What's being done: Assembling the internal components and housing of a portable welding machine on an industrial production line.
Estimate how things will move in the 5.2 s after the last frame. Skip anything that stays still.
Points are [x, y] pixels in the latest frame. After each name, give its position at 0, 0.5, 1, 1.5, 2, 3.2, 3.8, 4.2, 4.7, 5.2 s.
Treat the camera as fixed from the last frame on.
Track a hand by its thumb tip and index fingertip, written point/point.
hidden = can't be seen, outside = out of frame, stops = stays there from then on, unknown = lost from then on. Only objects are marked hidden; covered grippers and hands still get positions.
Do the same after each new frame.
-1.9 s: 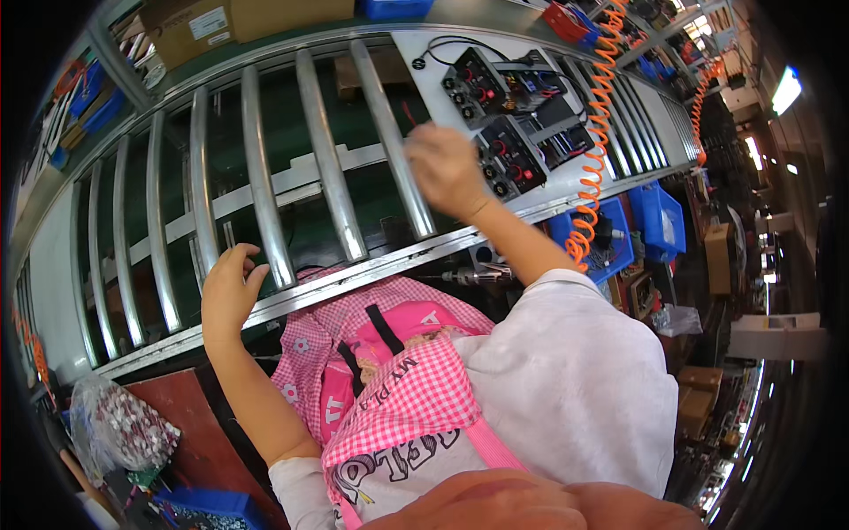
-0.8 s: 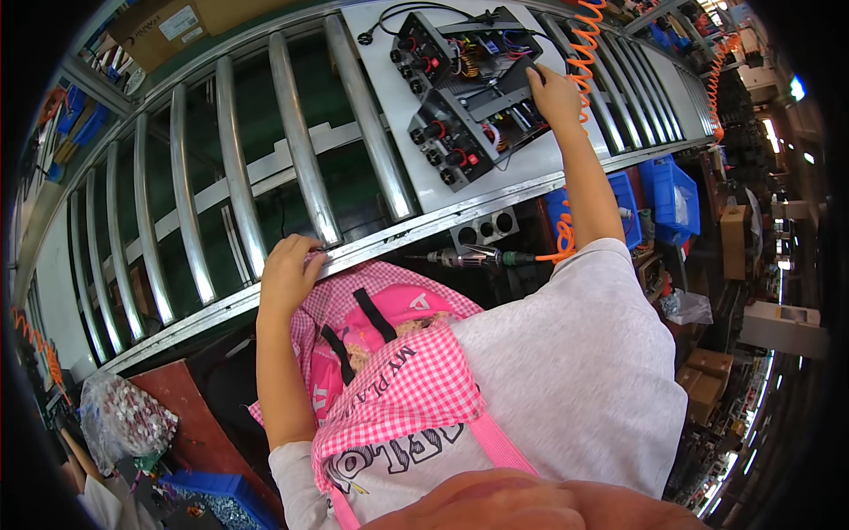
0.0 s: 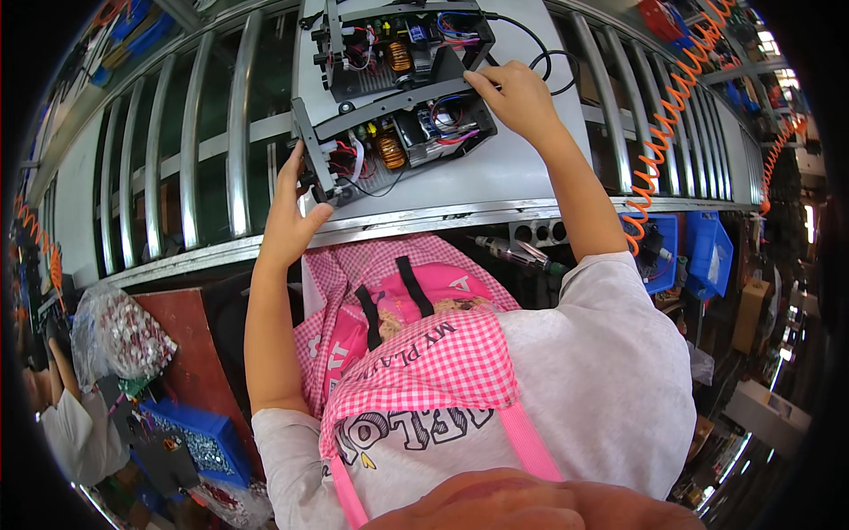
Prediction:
dark grey welding machine chassis: [395, 134] [333, 149] [295, 174] [300, 185] [279, 186] [307, 172] [312, 167] [351, 173] [357, 177] [356, 195]
left hand: [334, 207]/[298, 143] [278, 186]/[245, 152] [203, 194]/[226, 158] [212, 198]/[234, 163] [198, 194]/[227, 163] [217, 191]/[237, 163] [241, 191]/[238, 170] [268, 194]/[255, 173] [272, 211]/[262, 188] [272, 257]/[264, 241]
right hand: [469, 79]/[478, 80] [410, 91]/[433, 103] [376, 106]/[412, 119] [385, 87]/[428, 103] [320, 64]/[378, 84] [384, 86]/[415, 101] [410, 97]/[433, 106] [442, 139]/[458, 147] [442, 154]/[451, 115] [449, 223]/[462, 172]

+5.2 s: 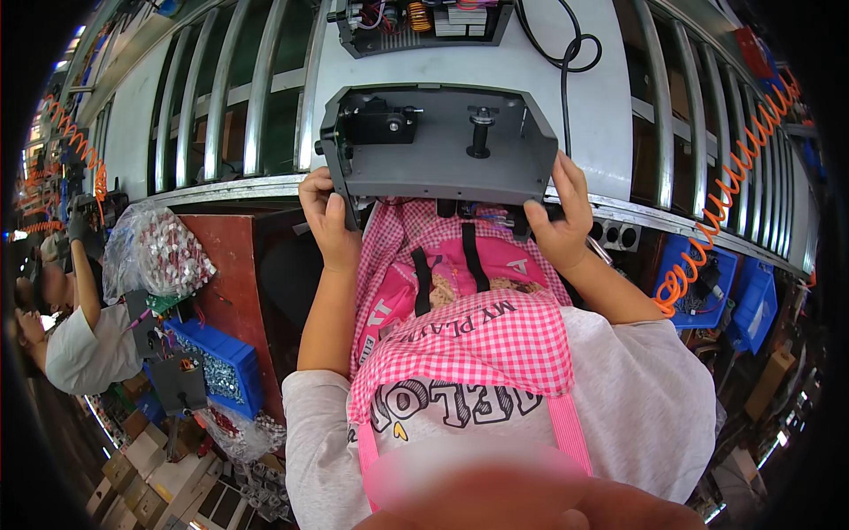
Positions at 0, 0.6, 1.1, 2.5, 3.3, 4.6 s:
dark grey welding machine chassis: [439, 150] [439, 160] [440, 160] [431, 174] [433, 178] [520, 166]
left hand: [335, 197]/[329, 179] [337, 210]/[334, 187] [334, 214]/[337, 190] [311, 205]/[324, 205] [329, 200]/[336, 202] [520, 247]/[512, 205]
right hand: [526, 201]/[552, 152] [524, 223]/[555, 166] [528, 208]/[554, 145] [527, 224]/[548, 165] [527, 209]/[545, 161] [605, 138]/[545, 128]

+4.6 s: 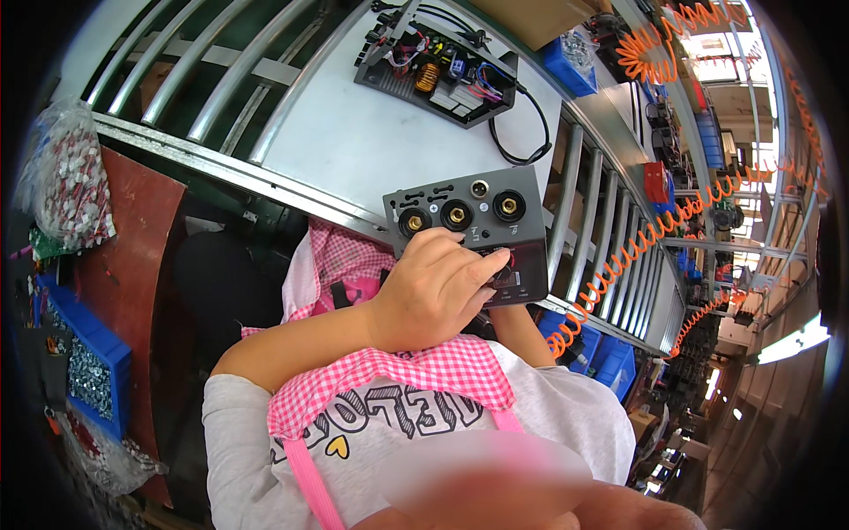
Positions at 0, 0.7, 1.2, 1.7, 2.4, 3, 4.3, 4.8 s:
dark grey welding machine chassis: [471, 232] [470, 235] [470, 237] [483, 239] [478, 237] [433, 210] [389, 183] [387, 183]
left hand: [482, 291]/[507, 255] [480, 300]/[509, 262] [480, 302]/[506, 264] [488, 307]/[524, 262] [485, 307]/[518, 260] [442, 281]/[441, 227] [281, 162]/[288, 163] [281, 163]/[287, 163]
right hand: [527, 227]/[482, 208] [523, 222]/[479, 205] [520, 221]/[478, 204] [518, 226]/[478, 211] [516, 226]/[478, 212] [514, 230]/[501, 218] [437, 248]/[473, 214] [432, 249]/[470, 216]

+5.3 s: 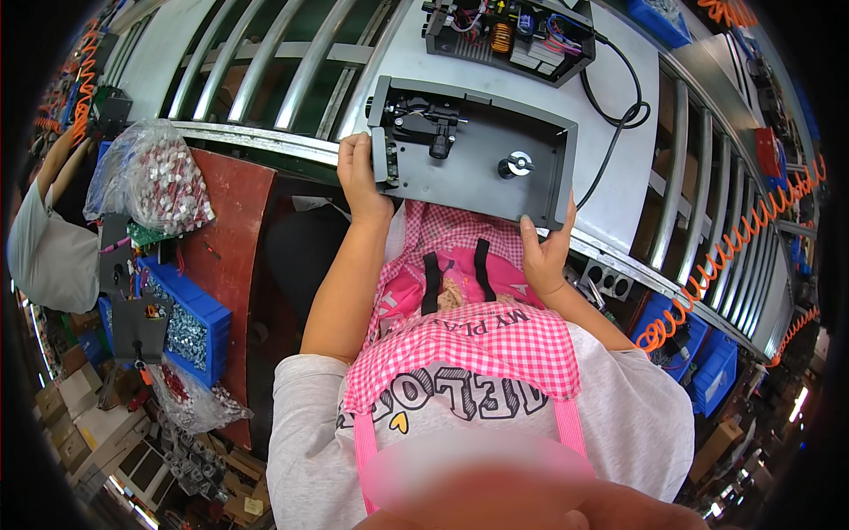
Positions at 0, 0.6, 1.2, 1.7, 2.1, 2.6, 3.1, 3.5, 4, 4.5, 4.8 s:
left hand: [359, 136]/[369, 139] [362, 139]/[368, 139] [363, 142]/[369, 138] [354, 144]/[370, 140] [366, 137]/[374, 138] [369, 131]/[379, 140] [360, 129]/[376, 139] [349, 130]/[380, 140] [348, 142]/[372, 142] [352, 134]/[378, 143] [337, 144]/[374, 150]

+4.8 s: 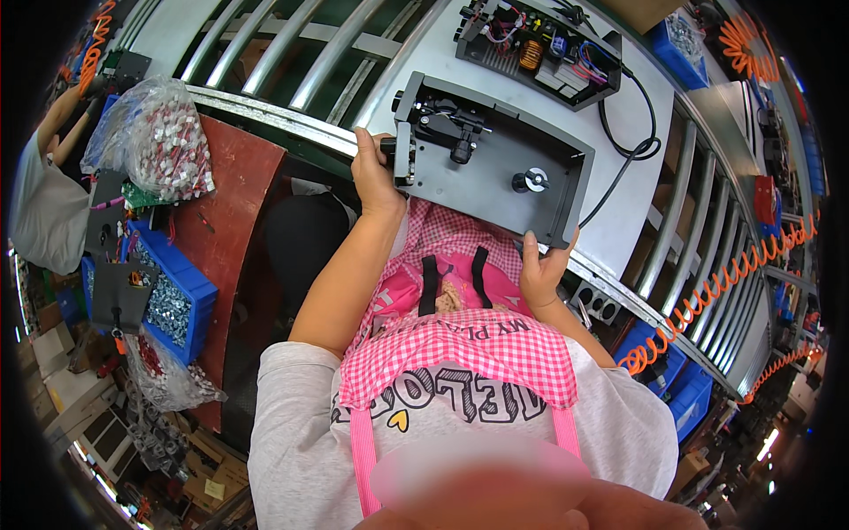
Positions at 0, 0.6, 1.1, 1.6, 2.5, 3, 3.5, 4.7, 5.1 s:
left hand: [352, 133]/[388, 144] [374, 129]/[388, 137] stops

